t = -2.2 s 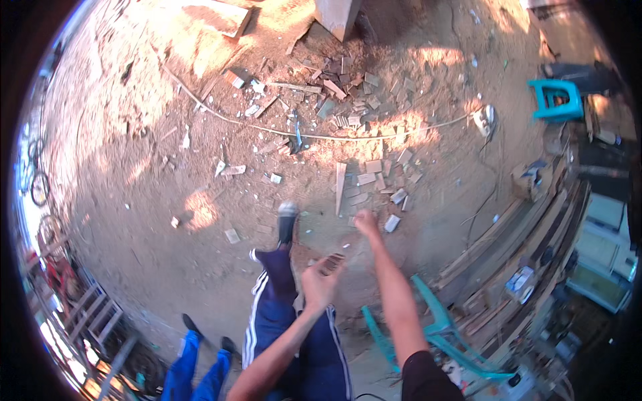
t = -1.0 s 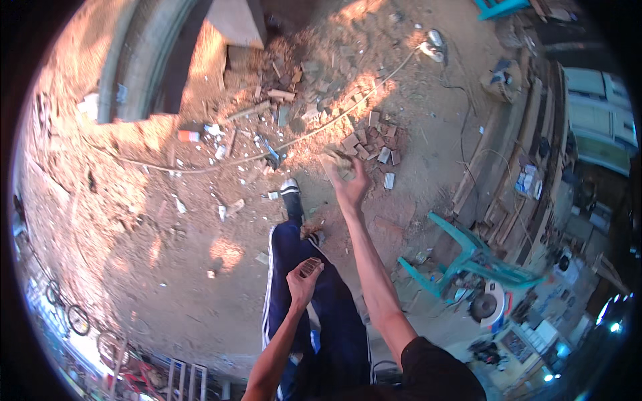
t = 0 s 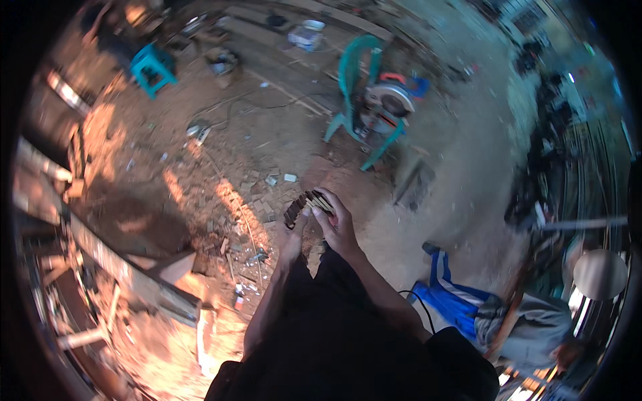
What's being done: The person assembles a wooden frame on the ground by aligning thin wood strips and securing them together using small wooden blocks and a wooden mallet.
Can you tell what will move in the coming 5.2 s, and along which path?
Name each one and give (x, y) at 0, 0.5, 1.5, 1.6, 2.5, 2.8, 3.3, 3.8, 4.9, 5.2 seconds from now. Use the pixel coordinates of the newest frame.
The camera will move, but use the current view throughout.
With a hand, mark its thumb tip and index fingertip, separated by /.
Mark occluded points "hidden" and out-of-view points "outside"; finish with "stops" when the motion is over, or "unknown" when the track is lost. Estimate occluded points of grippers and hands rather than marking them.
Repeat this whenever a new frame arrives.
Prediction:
stack of dark wooden blocks: (295, 210) (410, 193) (519, 184) (524, 177) (533, 117) (522, 102) (498, 103) (480, 105) (498, 99) (501, 81)
stack of light wooden blocks: (320, 203) (435, 205) (525, 193) (531, 184) (545, 125) (550, 99) (540, 119) (516, 112) (522, 88) (536, 69)
left hand: (309, 210)/(304, 200) (420, 202)/(419, 196) (523, 193)/(520, 187) (529, 185)/(525, 182) (536, 118)/(532, 119) (522, 96)/(520, 98) (500, 100)/(497, 99) (482, 107)/(480, 106) (498, 99)/(497, 98) (502, 83)/(500, 82)
right hand: (316, 208)/(317, 189) (428, 215)/(441, 199) (518, 192)/(528, 185) (525, 185)/(533, 178) (544, 126)/(542, 122) (549, 99)/(548, 96) (539, 115)/(538, 116) (514, 112)/(513, 111) (521, 88)/(520, 86) (533, 68)/(535, 67)

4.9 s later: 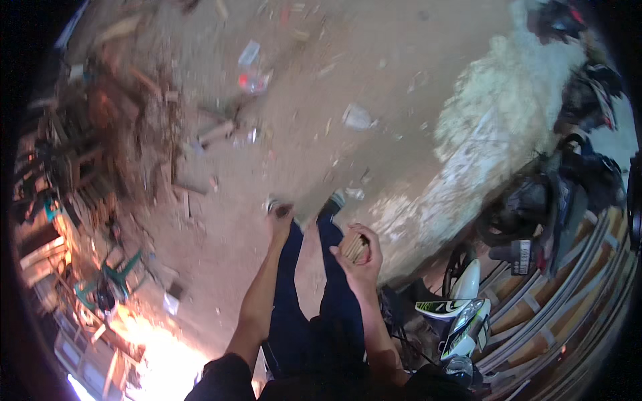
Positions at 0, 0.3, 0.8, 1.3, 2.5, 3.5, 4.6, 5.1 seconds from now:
stack of dark wooden blocks: (283, 211) (229, 213) (242, 12) hidden hidden hidden hidden hidden
stack of light wooden blocks: (354, 247) (563, 301) hidden hidden hidden hidden hidden hidden
left hand: (294, 203)/(291, 200) (246, 207)/(239, 202) (267, 211)/(261, 215) unknown
right hand: (336, 245)/(359, 225) (476, 283)/(576, 222) unknown

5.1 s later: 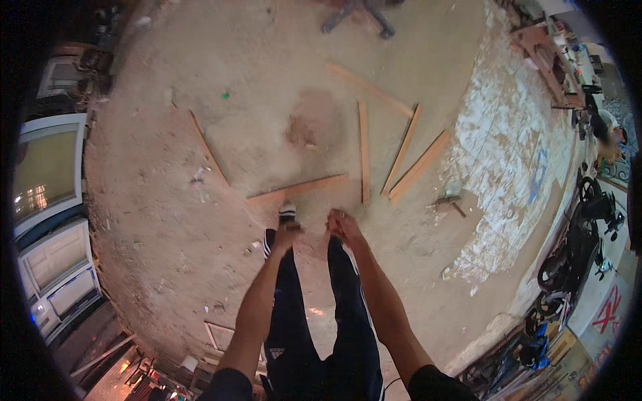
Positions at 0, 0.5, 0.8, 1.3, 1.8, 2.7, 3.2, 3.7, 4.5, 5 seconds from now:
stack of dark wooden blocks: (292, 230) (317, 163) stops
stack of light wooden blocks: (332, 226) (324, 157) stops
translucent plastic bag: (362, 359) (362, 359) (362, 359) (362, 359) (362, 359) (362, 359) (362, 359) (363, 367) (348, 372) (360, 378)
left hand: (312, 230)/(309, 227) (303, 184)/(295, 185) (280, 229)/(277, 224) (276, 190)/(274, 191) (325, 257)/(313, 252) (341, 365)/(341, 361) (355, 362)/(353, 353) (368, 371)/(367, 365) (363, 393)/(359, 386) (363, 388)/(361, 382)
right hand: (340, 214)/(336, 215) (335, 183)/(334, 187) (343, 227)/(347, 227) (327, 256)/(326, 255) (313, 302)/(303, 300) (301, 356)/(300, 352) (321, 364)/(320, 361) (356, 375)/(358, 374) (345, 364)/(347, 360) (351, 373)/(352, 372)

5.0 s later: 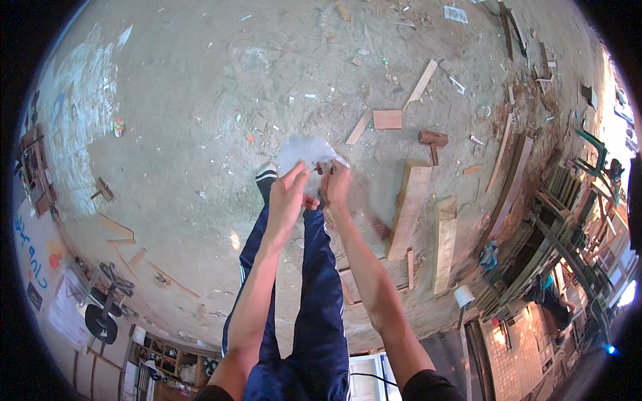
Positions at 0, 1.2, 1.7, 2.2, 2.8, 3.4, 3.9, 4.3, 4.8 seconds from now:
translucent plastic bag: (307, 160) (316, 149) (316, 149) (316, 149) (316, 149) hidden hidden hidden hidden
handful of nails: (325, 167) (243, 299) hidden hidden hidden (165, 256) (153, 254) hidden hidden
left hand: (304, 170)/(304, 163) (216, 305)/(234, 296) (139, 394)/(138, 392) (116, 372)/(116, 371) (118, 303)/(118, 301) (166, 279)/(165, 278) (167, 277)/(166, 277) (166, 273)/(165, 272) (191, 290)/(192, 290)
right hand: (325, 163)/(322, 161) (246, 302)/(242, 297) (143, 362)/(147, 360) (126, 339)/(131, 339) (124, 292)/(127, 295) (163, 258)/(168, 255) (152, 256)/(154, 253) (154, 253)/(156, 249) (150, 235)/(149, 232)

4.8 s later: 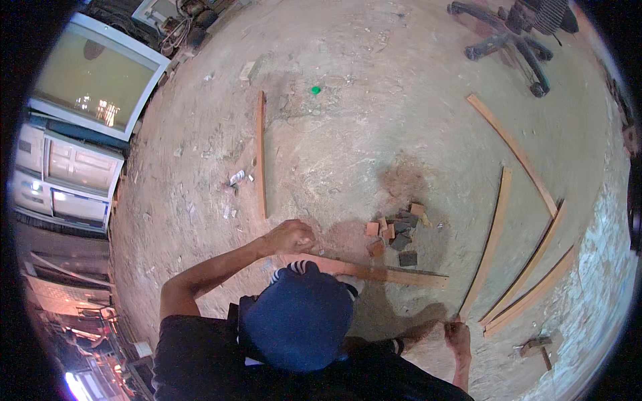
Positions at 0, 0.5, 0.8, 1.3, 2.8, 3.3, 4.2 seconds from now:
long thin wood strip: (363, 271) (363, 271) (363, 271) (363, 271) (378, 269) (371, 270) (319, 183)
left hand: (312, 250)/(311, 246) (261, 210)/(254, 207) (271, 209)/(263, 208) (293, 217)/(295, 203) (383, 278)/(398, 266) (388, 279)/(396, 264) (335, 142)/(327, 125)
right hand: (447, 323)/(451, 323) (434, 322)/(435, 328) (438, 317)/(441, 324) (435, 311)/(435, 316) (427, 313)/(429, 311) (439, 312)/(455, 302) (452, 304)/(464, 305)

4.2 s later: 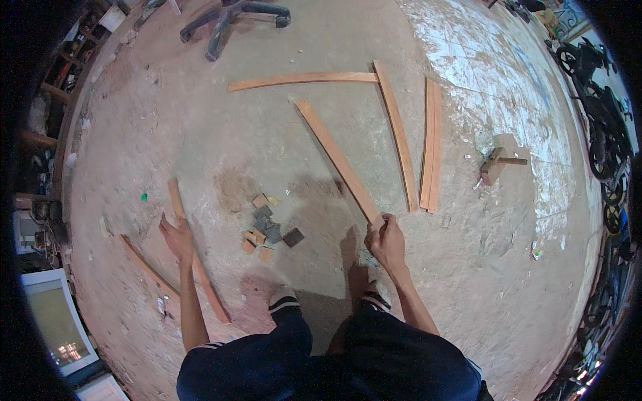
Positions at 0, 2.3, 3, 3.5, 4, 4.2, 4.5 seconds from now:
long thin wood strip: (339, 162) (286, 160) (294, 169) (294, 169) (295, 169) (292, 170) (276, 185)
small square wooden block: hidden hidden (282, 245) (306, 268) (375, 231) (377, 232) (365, 236)
left hand: (180, 219)/(165, 214) (313, 277)/(314, 270) (285, 253)/(275, 233) (314, 280)/(303, 259) (314, 217)/(330, 202) (314, 210)/(332, 200) (311, 211)/(321, 191)
right hand: (372, 226)/(383, 216) (330, 221)/(332, 212) (335, 251)/(332, 241) (317, 274)/(316, 265) (374, 241)/(375, 233) (380, 240)/(382, 231) (367, 246)/(375, 230)

